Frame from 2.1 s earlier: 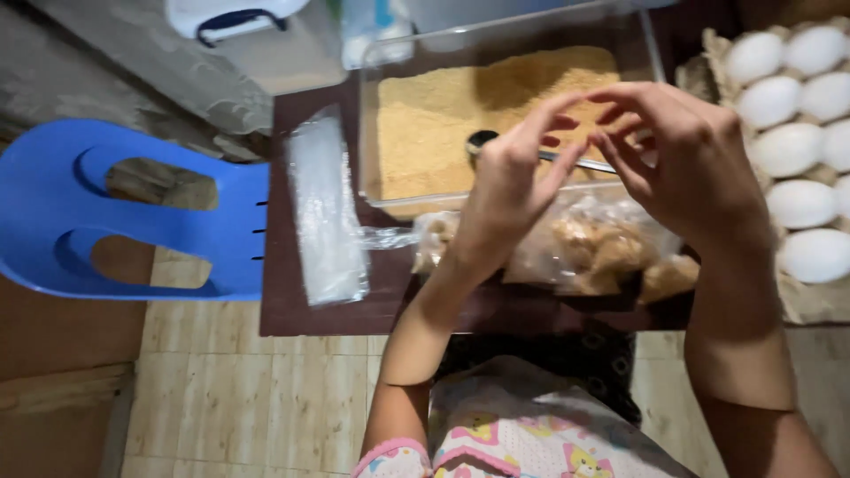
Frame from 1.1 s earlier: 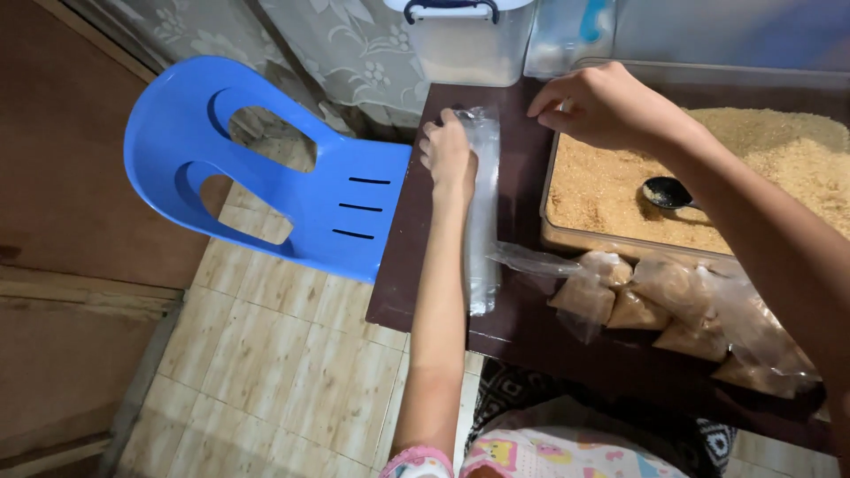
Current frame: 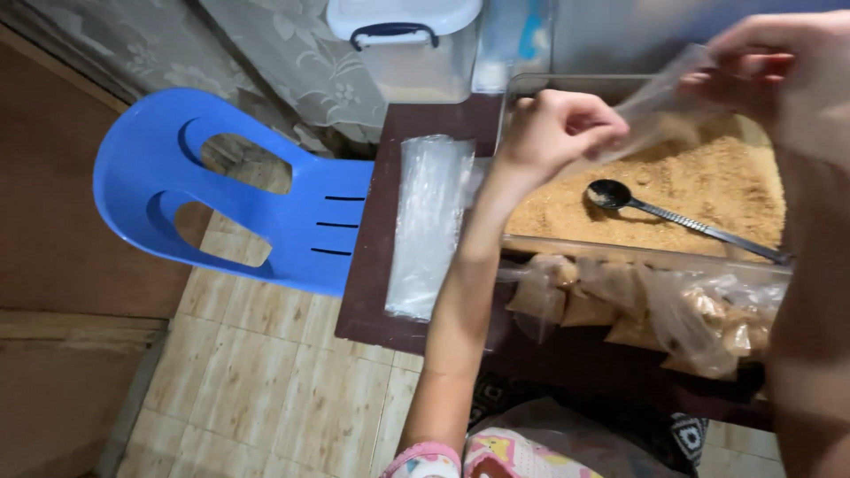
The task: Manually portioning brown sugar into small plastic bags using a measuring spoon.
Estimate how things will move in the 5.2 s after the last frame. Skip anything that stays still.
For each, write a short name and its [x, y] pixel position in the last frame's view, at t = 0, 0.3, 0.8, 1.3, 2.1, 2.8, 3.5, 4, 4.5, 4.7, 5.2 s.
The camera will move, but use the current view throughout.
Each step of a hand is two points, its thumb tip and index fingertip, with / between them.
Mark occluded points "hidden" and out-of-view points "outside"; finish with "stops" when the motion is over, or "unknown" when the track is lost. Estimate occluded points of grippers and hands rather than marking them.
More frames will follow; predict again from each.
black measuring spoon: [680, 220] [680, 220] [680, 220] [680, 220] [680, 220] [680, 220] [691, 218] [708, 153] [806, 131] [795, 127] [759, 138]
small clear plastic bag: [635, 119] [703, 144] [717, 143] [684, 146] [692, 120] [661, 62] [680, 95] [652, 85] [674, 92] stops
left hand: [624, 132]/[627, 124] [715, 128]/[716, 133] [745, 110]/[753, 99] [729, 108]/[688, 105] [689, 141]/[700, 100] [654, 80]/[657, 55] [679, 104]/[671, 95] [658, 89]/[643, 89] [669, 97]/[662, 94] stops
right hand: [676, 85]/[696, 75] [784, 106]/[802, 69] [780, 64]/[786, 66] [796, 114]/[793, 102] [833, 68]/[804, 39] [742, 183]/[729, 173] [729, 231]/[733, 229] [749, 144]/[750, 130] outside outside [803, 72]/[801, 89]

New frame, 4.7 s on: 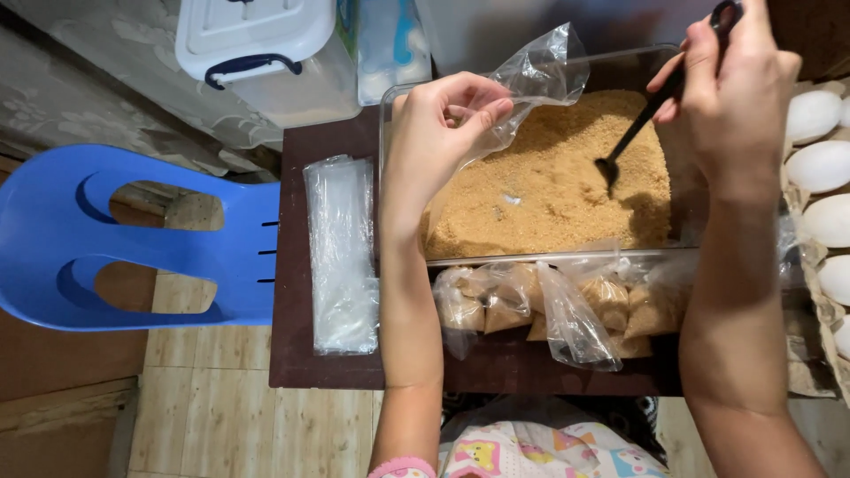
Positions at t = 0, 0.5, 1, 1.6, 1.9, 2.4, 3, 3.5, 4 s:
black measuring spoon: [656, 105] [627, 122] [647, 84] [681, 74] [612, 125] [577, 147] [605, 157] [622, 147] [636, 108]
right hand: [703, 20]/[701, 37] [648, 52]/[651, 68] [695, 14]/[687, 31] outside/[737, 16] [657, 48]/[655, 62] [624, 128]/[606, 99] [653, 103]/[654, 86] [671, 97]/[667, 86] [690, 59]/[684, 63]

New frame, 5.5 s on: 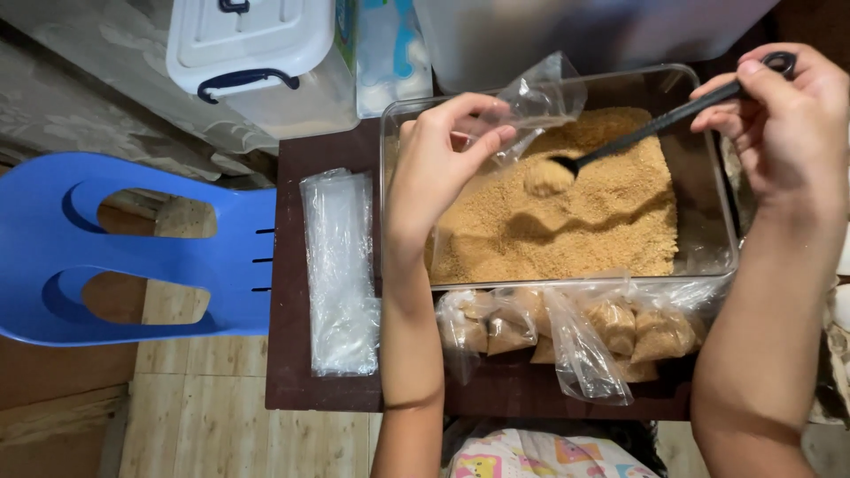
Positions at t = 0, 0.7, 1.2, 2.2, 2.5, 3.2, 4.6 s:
black measuring spoon: [651, 127] [656, 116] [713, 81] [678, 94] [662, 106] [634, 129] [617, 128]
small clear plastic bag: [521, 119] [514, 123] [514, 137] [522, 145] [524, 163] [511, 144] [470, 114]
left hand: [516, 135]/[512, 114] [505, 133]/[505, 112] [509, 143]/[511, 123] [553, 159]/[553, 105] [558, 152]/[563, 129] [516, 105]/[525, 94] [439, 85]/[446, 74]
right hand: [742, 67]/[745, 65] [749, 69]/[751, 67] outside/[840, 46] [835, 25]/[819, 25] [829, 25]/[808, 27] [800, 122]/[756, 119] [692, 83]/[695, 91]

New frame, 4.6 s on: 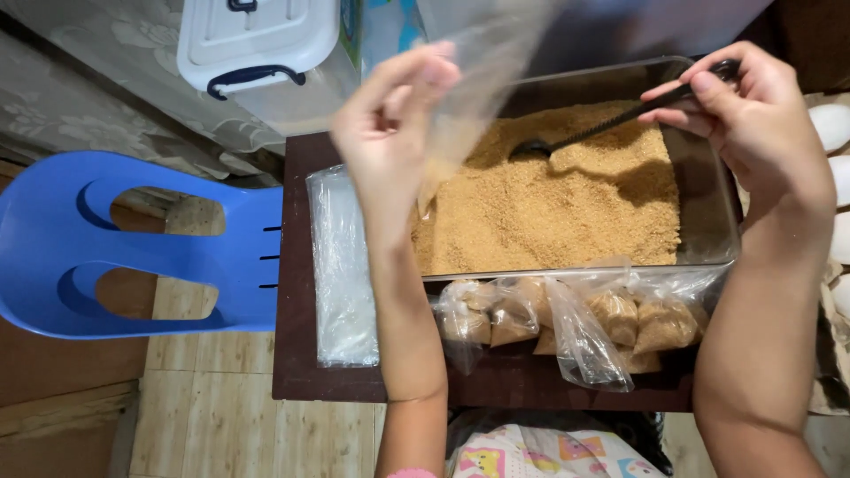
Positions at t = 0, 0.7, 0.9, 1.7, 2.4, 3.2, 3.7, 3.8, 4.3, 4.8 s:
black measuring spoon: [620, 118] [623, 131] [634, 111] [657, 105] [636, 139] [645, 122] [624, 161] [628, 159] [612, 177] [623, 157]
small clear plastic bag: [471, 100] [505, 114] [503, 115] stops
left hand: [441, 71]/[448, 60] [492, 73]/[502, 66] [488, 71]/[498, 66] stops
right hand: [695, 72]/[698, 80] [702, 74]/[701, 81] [726, 64]/[721, 68] [743, 70]/[735, 65] [712, 76]/[712, 84] [725, 69]/[723, 72] [699, 88]/[693, 88] [706, 83]/[700, 84] [669, 110]/[661, 116] [706, 87]/[699, 88]

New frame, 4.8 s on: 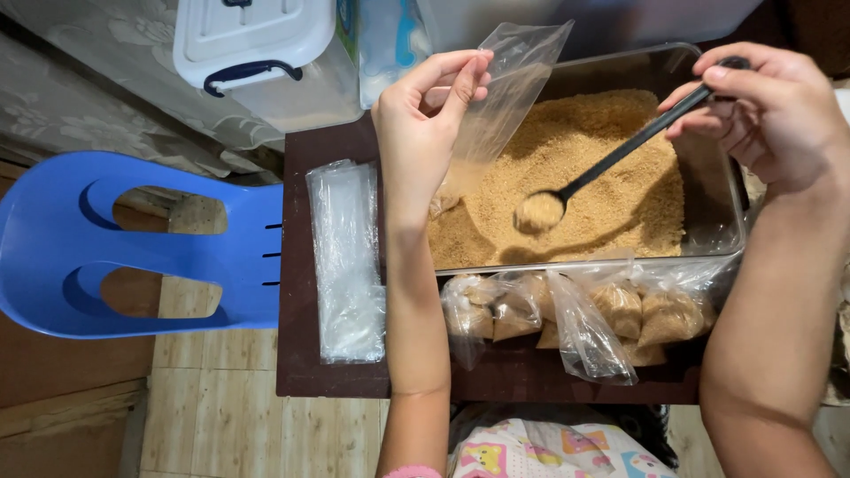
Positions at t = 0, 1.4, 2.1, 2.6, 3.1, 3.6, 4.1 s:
black measuring spoon: [624, 149] [652, 123] [723, 56] [706, 64] [683, 75] stops
small clear plastic bag: [494, 110] [493, 112] [505, 132] [509, 135] [514, 140] stops
left hand: [478, 65]/[489, 57] [478, 65]/[489, 60] [522, 95]/[526, 91] [532, 98]/[536, 89] [548, 105]/[555, 89] [556, 113]/[556, 83] [559, 105]/[557, 102]
right hand: [708, 75]/[701, 76] [737, 62]/[732, 59] [830, 50]/outside unknown

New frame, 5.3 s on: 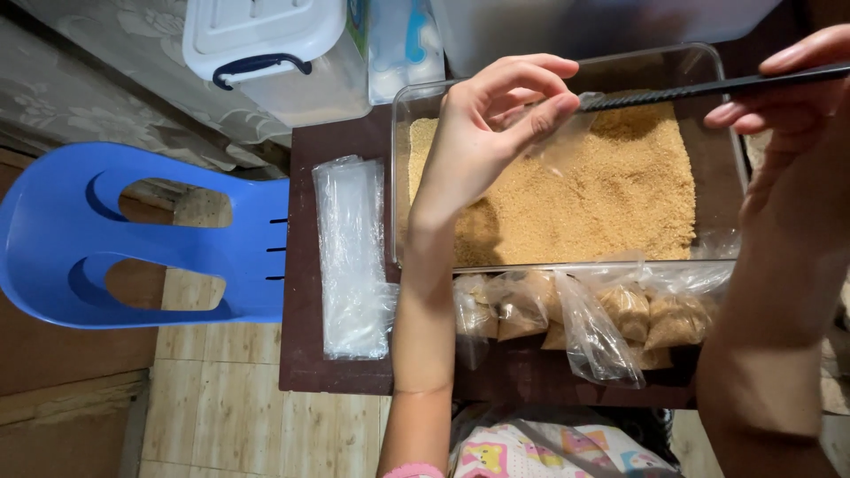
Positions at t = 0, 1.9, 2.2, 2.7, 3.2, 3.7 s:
black measuring spoon: [684, 92] [714, 82] [675, 101] [662, 123] [676, 96] [679, 97]
small clear plastic bag: [534, 146] [524, 122] [526, 131] [518, 122] stops
left hand: [572, 105]/[570, 100] [518, 63]/[510, 53] [520, 67]/[523, 57] [500, 68]/[512, 38] [498, 59]/[491, 33] [484, 77]/[489, 33]
right hand: outside/[790, 63] outside/[807, 6] [755, 28]/[751, 37] [744, 43]/[733, 61] [790, 30]/[778, 37] [781, 35]/[771, 43]

